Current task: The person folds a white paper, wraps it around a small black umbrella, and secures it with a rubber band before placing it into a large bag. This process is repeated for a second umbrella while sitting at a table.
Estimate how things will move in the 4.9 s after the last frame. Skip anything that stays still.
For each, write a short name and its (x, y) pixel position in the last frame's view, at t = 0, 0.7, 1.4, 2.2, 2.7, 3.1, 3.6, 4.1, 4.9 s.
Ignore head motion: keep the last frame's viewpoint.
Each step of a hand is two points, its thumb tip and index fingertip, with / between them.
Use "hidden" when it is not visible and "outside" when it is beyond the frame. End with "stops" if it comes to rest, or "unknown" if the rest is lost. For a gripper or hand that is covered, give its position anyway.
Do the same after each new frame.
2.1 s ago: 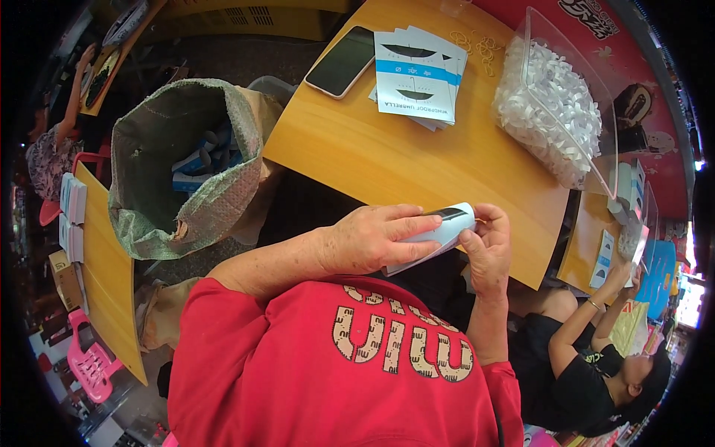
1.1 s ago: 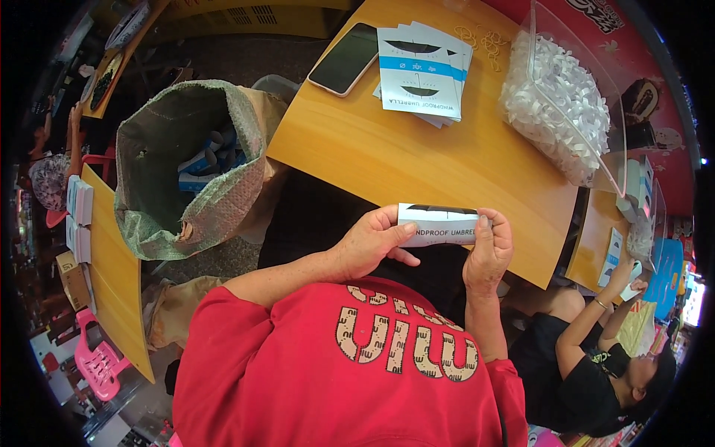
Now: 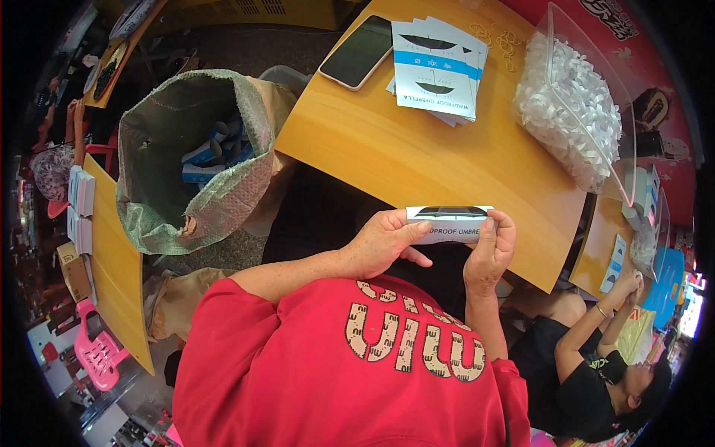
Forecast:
printed umbrella paper sleeve: (448, 223) (447, 220) (446, 219) (443, 218) (441, 217) (443, 218) (435, 207) (429, 219) (429, 225)
left hand: (428, 221)/(440, 220) (425, 223)/(438, 217) (426, 217)/(437, 215) (424, 217)/(434, 216) (421, 214)/(433, 212) (425, 222)/(434, 217) (408, 198)/(420, 193) (399, 195)/(409, 195) (403, 200)/(414, 198)
right hand: (490, 221)/(488, 213) (486, 223)/(487, 212) (486, 222)/(485, 212) (484, 222)/(486, 212) (482, 220)/(483, 212) (483, 221)/(486, 214) (486, 224)/(492, 208) (470, 259)/(467, 249) (465, 273)/(462, 267)

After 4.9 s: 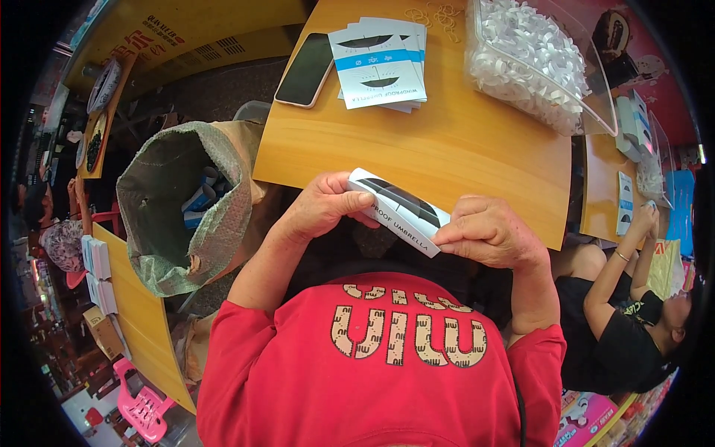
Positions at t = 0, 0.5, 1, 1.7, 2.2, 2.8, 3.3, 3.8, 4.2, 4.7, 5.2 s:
printed umbrella paper sleeve: (400, 211) (400, 215) (424, 238) (416, 186) (400, 182) (415, 162) (403, 151) (399, 175) (150, 209) hidden hidden
white adhesive backing strip: hidden hidden (414, 202) (402, 179) (414, 188) hidden hidden hidden hidden hidden hidden
left hand: (369, 194)/(383, 190) (372, 197)/(384, 192) (394, 220)/(405, 222) (385, 184)/(399, 177) (403, 195)/(408, 189) (385, 161)/(401, 159) (377, 168)/(390, 159) (344, 178)/(345, 186) (127, 243)/(129, 238) (354, 108)/(351, 99) (342, 88)/(342, 86)
right hand: (448, 249)/(442, 243) (448, 255)/(444, 253) (439, 159)/(437, 158) (450, 186)/(461, 160) (433, 198)/(434, 185) (566, 69)/(579, 45) (484, 134)/(497, 116) (455, 157)/(460, 135) (475, 140)/(466, 125) (487, 172)/(482, 160) (476, 180)/(470, 168)

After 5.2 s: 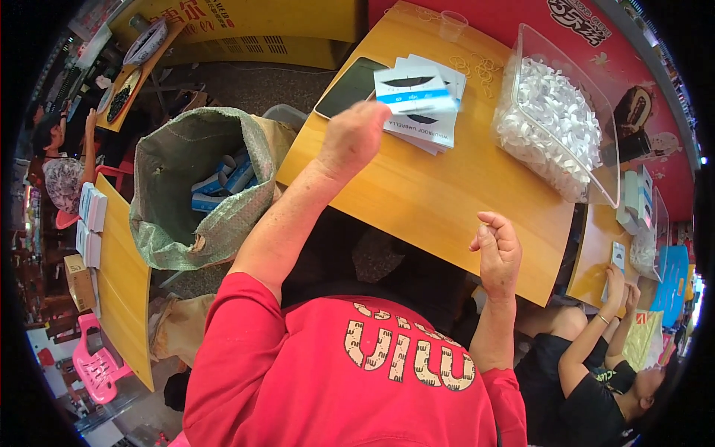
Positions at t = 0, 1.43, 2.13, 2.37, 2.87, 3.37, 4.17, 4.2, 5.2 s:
printed umbrella paper sleeve: (414, 93) (445, 197) (450, 200) (449, 195) (417, 262) (434, 251) (433, 239) stops
left hand: (385, 117)/(384, 115) (401, 237)/(403, 236) (407, 238)/(408, 240) (404, 232)/(408, 237) (397, 222)/(419, 220) (409, 266)/(423, 257) (402, 246)/(409, 236) (404, 246)/(413, 239) (410, 243)/(422, 237)
right hand: (483, 228)/(480, 217) (412, 240)/(413, 235) (423, 236)/(424, 237) (424, 238)/(424, 228) (442, 309)/(447, 304) (457, 250)/(470, 236) (458, 249)/(470, 235) (457, 250)/(470, 235) (452, 253)/(466, 233)

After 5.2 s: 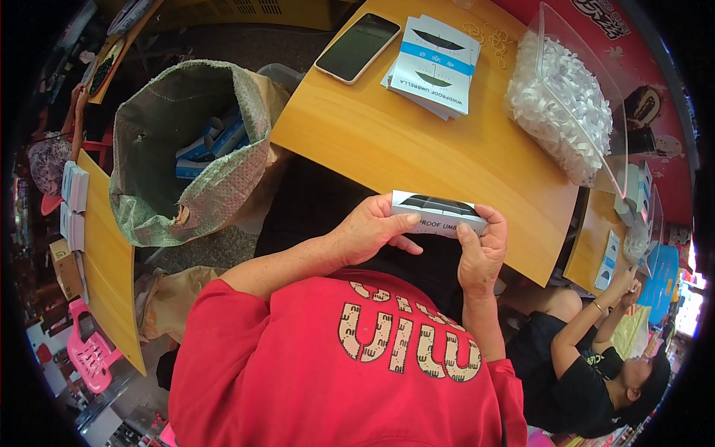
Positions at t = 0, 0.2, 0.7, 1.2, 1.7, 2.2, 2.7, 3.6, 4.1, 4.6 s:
printed umbrella paper sleeve: (438, 215) (438, 214) (433, 213) (416, 208) (414, 218) (415, 236) (428, 191) (424, 200) (429, 184) (455, 180)
left hand: (419, 215)/(431, 208) (418, 214)/(430, 207) (420, 219)/(427, 207) (395, 198)/(404, 186) (397, 204)/(406, 192) (400, 222)/(412, 215) (406, 186)/(414, 175) (438, 227)/(442, 223) (446, 206)/(446, 205) (436, 172)/(447, 171)

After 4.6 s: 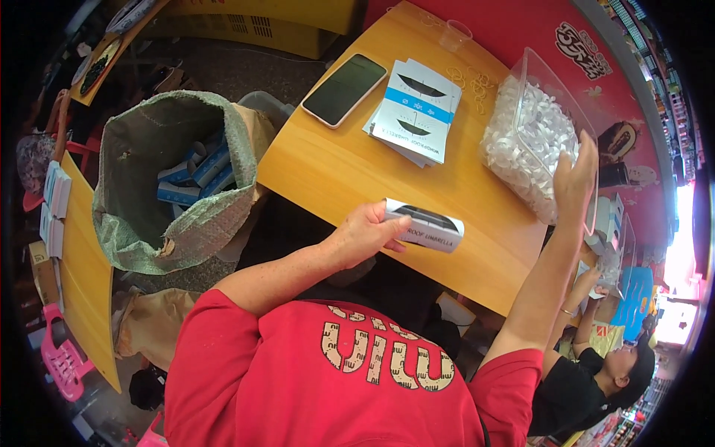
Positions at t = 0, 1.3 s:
printed umbrella paper sleeve: (425, 226) (325, 200)
left hand: (407, 219)/(417, 217) (245, 202)/(253, 207)
right hand: (568, 153)/(584, 133) (484, 241)/(489, 213)

